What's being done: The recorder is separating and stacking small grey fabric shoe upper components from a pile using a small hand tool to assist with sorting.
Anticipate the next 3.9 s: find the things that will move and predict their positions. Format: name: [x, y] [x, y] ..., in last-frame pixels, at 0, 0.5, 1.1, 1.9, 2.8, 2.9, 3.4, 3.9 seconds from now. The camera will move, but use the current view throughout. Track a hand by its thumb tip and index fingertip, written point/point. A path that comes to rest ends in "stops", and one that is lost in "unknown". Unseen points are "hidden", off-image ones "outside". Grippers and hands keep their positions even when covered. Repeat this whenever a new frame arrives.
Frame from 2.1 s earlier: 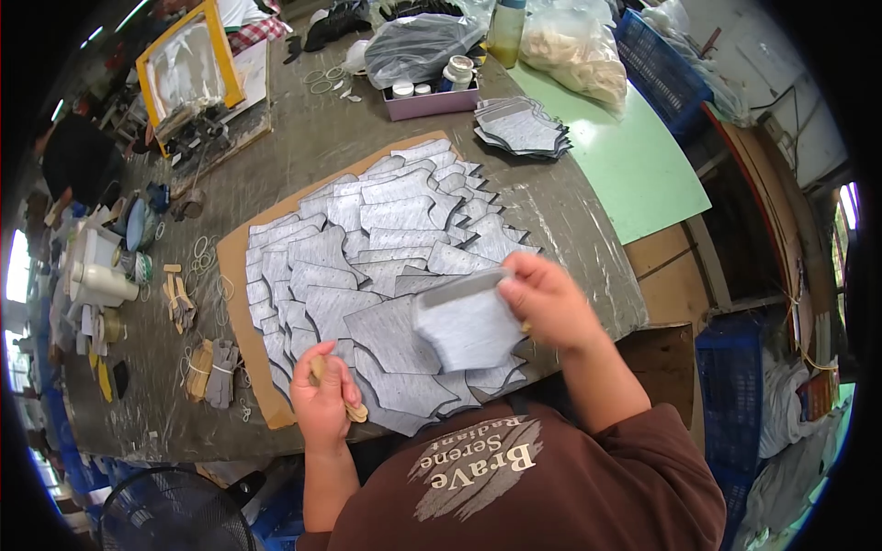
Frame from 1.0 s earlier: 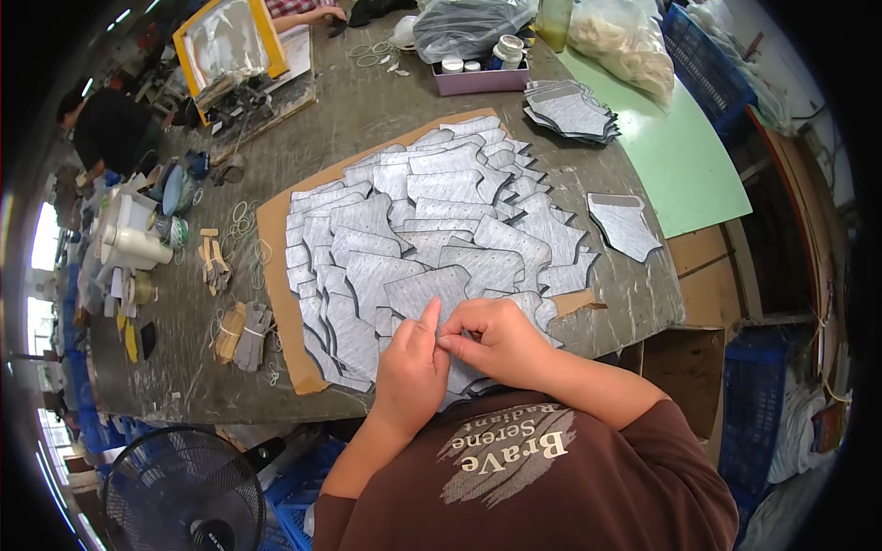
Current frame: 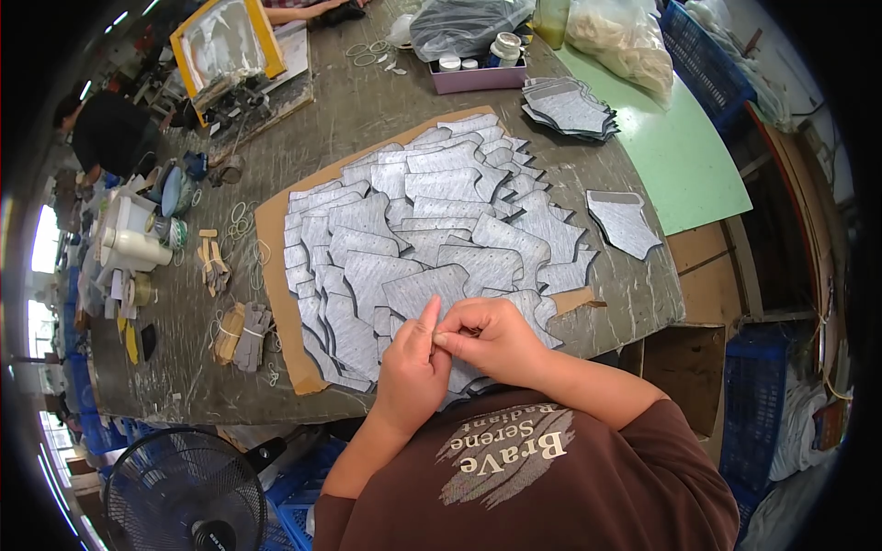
grey fabric shoe piece: [423, 292] [423, 292] [423, 292] [423, 292] [423, 292] [423, 292] [454, 312] [623, 224]
bundle of grey adhesive strips: [434, 344] [436, 346] [426, 356] [371, 310] [375, 296] [376, 297] [380, 326] [369, 349]
wad of tan backing papers: hidden [480, 346] [483, 364] [467, 323] [495, 307] [499, 305] [516, 296] [656, 206]
dark grey adhesive strip: hidden hidden [443, 352] [427, 284] [428, 279] [427, 278] [448, 286] [616, 198]
left hand: [440, 343]/[435, 297] [441, 348]/[444, 304] [447, 353]/[435, 342] [389, 292]/[387, 292] [393, 291]/[387, 290] [390, 292]/[383, 290] [409, 328]/[401, 317] [344, 315]/[364, 290]
right hand: [439, 341]/[440, 344] [440, 348]/[441, 351] [456, 340]/[454, 341] [459, 323]/[455, 303] [461, 322]/[460, 301] [461, 322]/[462, 296] [483, 287]/[483, 286] [638, 203]/[636, 195]

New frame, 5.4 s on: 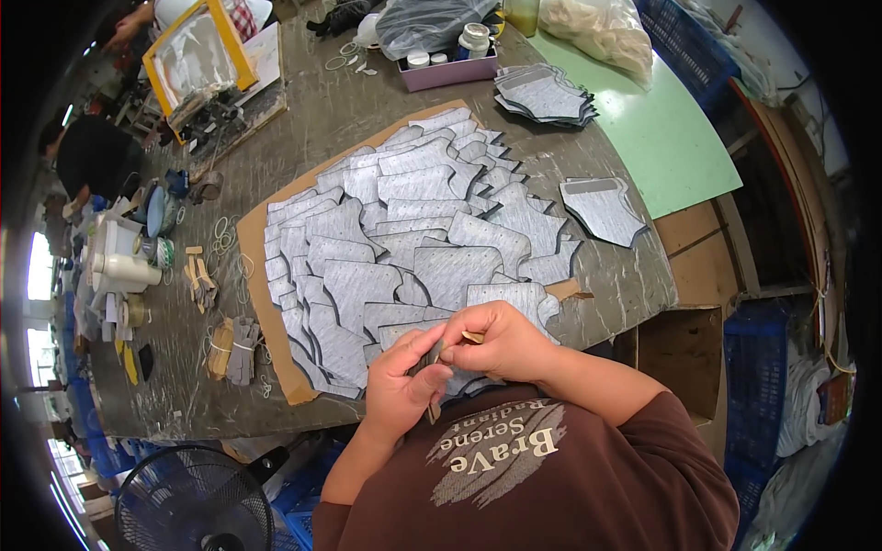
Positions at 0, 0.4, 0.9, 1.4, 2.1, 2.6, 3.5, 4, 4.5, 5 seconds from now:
grey fabric shoe piece: [404, 336] [404, 336] [404, 336] [404, 336] [404, 336] [442, 348] [588, 210] [608, 216] stops
bundle of grey adhesive strips: [431, 379] [395, 366] [363, 353] [366, 338] hidden hidden [427, 380] [448, 352] [442, 367] [386, 331]
dark grey adhesive strip: hidden [450, 365] [426, 338] [428, 329] [426, 332] [488, 279] [588, 189] [601, 190] stops
left hand: [447, 368]/[448, 331] [441, 370]/[435, 362] [388, 348]/[388, 344] [391, 334]/[391, 331] [389, 342]/[386, 340] [416, 369]/[419, 365] [440, 382]/[442, 334] [475, 370]/[447, 309] [460, 360]/[453, 347] [411, 329]/[409, 328]
right hand: [445, 354]/[445, 359] [460, 346]/[461, 350] [464, 370]/[458, 357] [468, 366]/[452, 353] [465, 364]/[458, 335] [453, 357]/[450, 331] [594, 208]/[595, 195] [462, 348]/[463, 354] [467, 354]/[472, 359] [483, 351]/[476, 334]

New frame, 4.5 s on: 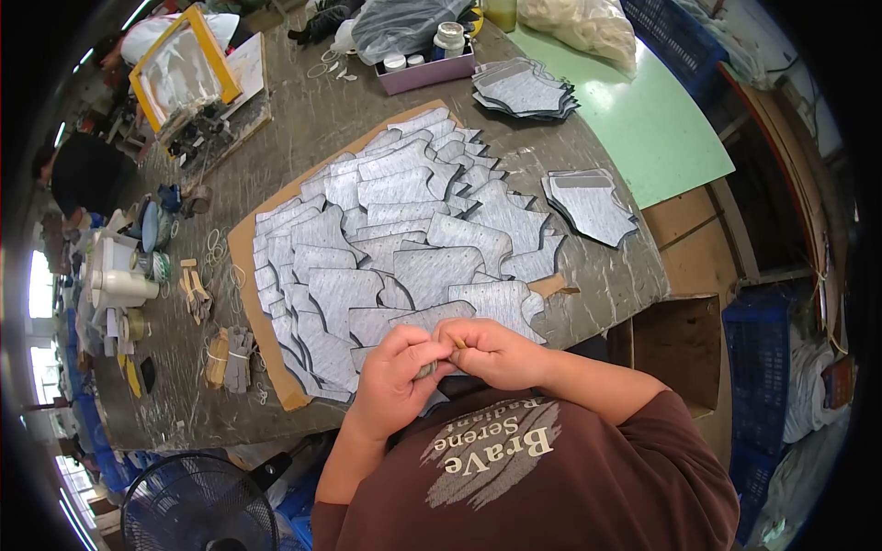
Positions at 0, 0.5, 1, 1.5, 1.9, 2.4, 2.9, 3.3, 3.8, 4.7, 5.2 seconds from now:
grey fabric shoe piece: [425, 320] [425, 320] [425, 320] [425, 320] [449, 345] [569, 237] [591, 208] stops
bundle of grey adhesive strips: [426, 369] [372, 336] [374, 333] [384, 332] [369, 347] [375, 366] [444, 353] [440, 356] [435, 357] [427, 355] [425, 300]
wad of tan backing papers: [459, 343] hidden hidden hidden [490, 317] [481, 330] [470, 345] [470, 345] [465, 343] [485, 350] hidden
dark grey adhesive strip: hidden [433, 324] [433, 318] [432, 316] [440, 325] [563, 205] [583, 183] stops
dark grey adhesive strip: hidden hidden hidden hidden hidden hidden hidden hidden hidden [477, 348] [492, 296]
left hand: [443, 362]/[435, 349] [396, 332]/[394, 332] [398, 328]/[398, 328] [398, 327]/[393, 325] [399, 341]/[396, 335] [380, 336]/[388, 330] [483, 381]/[439, 301] [479, 387]/[439, 300] [467, 386]/[434, 300] [458, 345]/[452, 340] [448, 297]/[447, 298]
right hand: [450, 355]/[456, 361] [470, 352]/[460, 335] [469, 349]/[459, 332] [471, 346]/[462, 331] [465, 331]/[467, 314] [585, 211]/[587, 211] [452, 354]/[448, 346] [446, 362]/[445, 358] [439, 358]/[439, 357] [474, 324]/[474, 333] [528, 320]/[529, 311]

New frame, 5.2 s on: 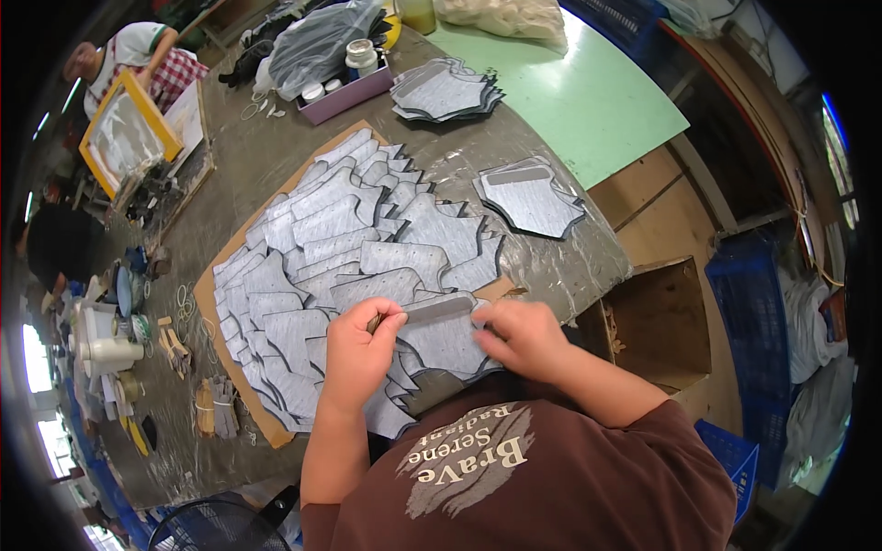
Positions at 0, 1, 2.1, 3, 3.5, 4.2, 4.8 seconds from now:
grey fabric shoe piece: [446, 337] [446, 337] [439, 350] [530, 202] stops
bundle of grey adhesive strips: [375, 324] [387, 317] [354, 357] [385, 377] [389, 375] [351, 368] [380, 375]
dark grey adhesive strip: [438, 310] [434, 305] [455, 351] [515, 177] stops
left hand: [398, 317]/[397, 318] [399, 312]/[396, 316] [378, 346]/[381, 352] [393, 402]/[383, 339] [418, 399]/[383, 334] [350, 369]/[367, 354] [389, 379]/[388, 350]
right hand: [483, 326]/[482, 317] [478, 344]/[464, 331] [485, 330]/[494, 320] [403, 369]/[403, 365] [403, 381]/[405, 379] [396, 372]/[394, 375] [396, 368]/[399, 373]

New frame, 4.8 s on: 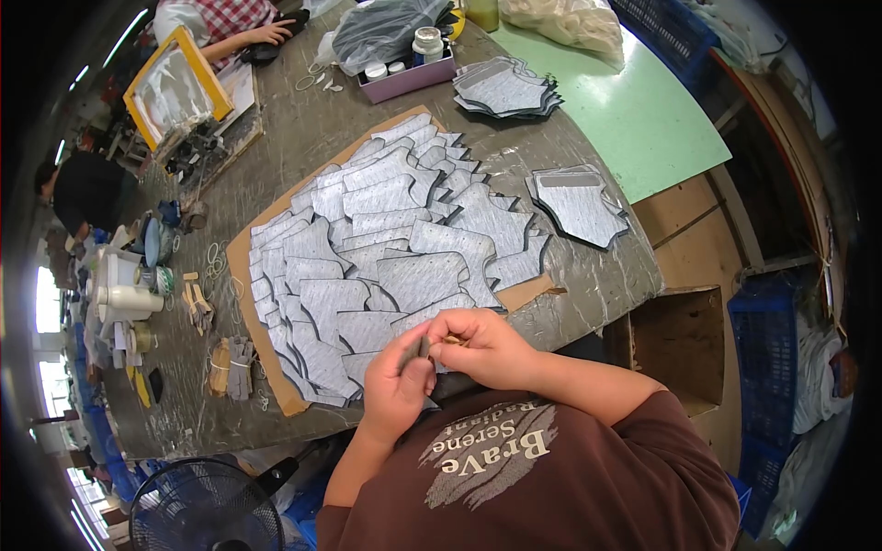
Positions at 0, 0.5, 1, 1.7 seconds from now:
bundle of grey adhesive strips: [412, 354] [359, 355] [379, 329] [393, 323]
wad of tan backing papers: [453, 340] [497, 318] hidden hidden
left hand: [421, 358]/[422, 331] [393, 345]/[386, 343] [401, 325]/[398, 323] [402, 325]/[392, 322]
right hand: [429, 349]/[432, 355] [487, 285]/[493, 290] [469, 348]/[457, 333] [473, 344]/[463, 330]

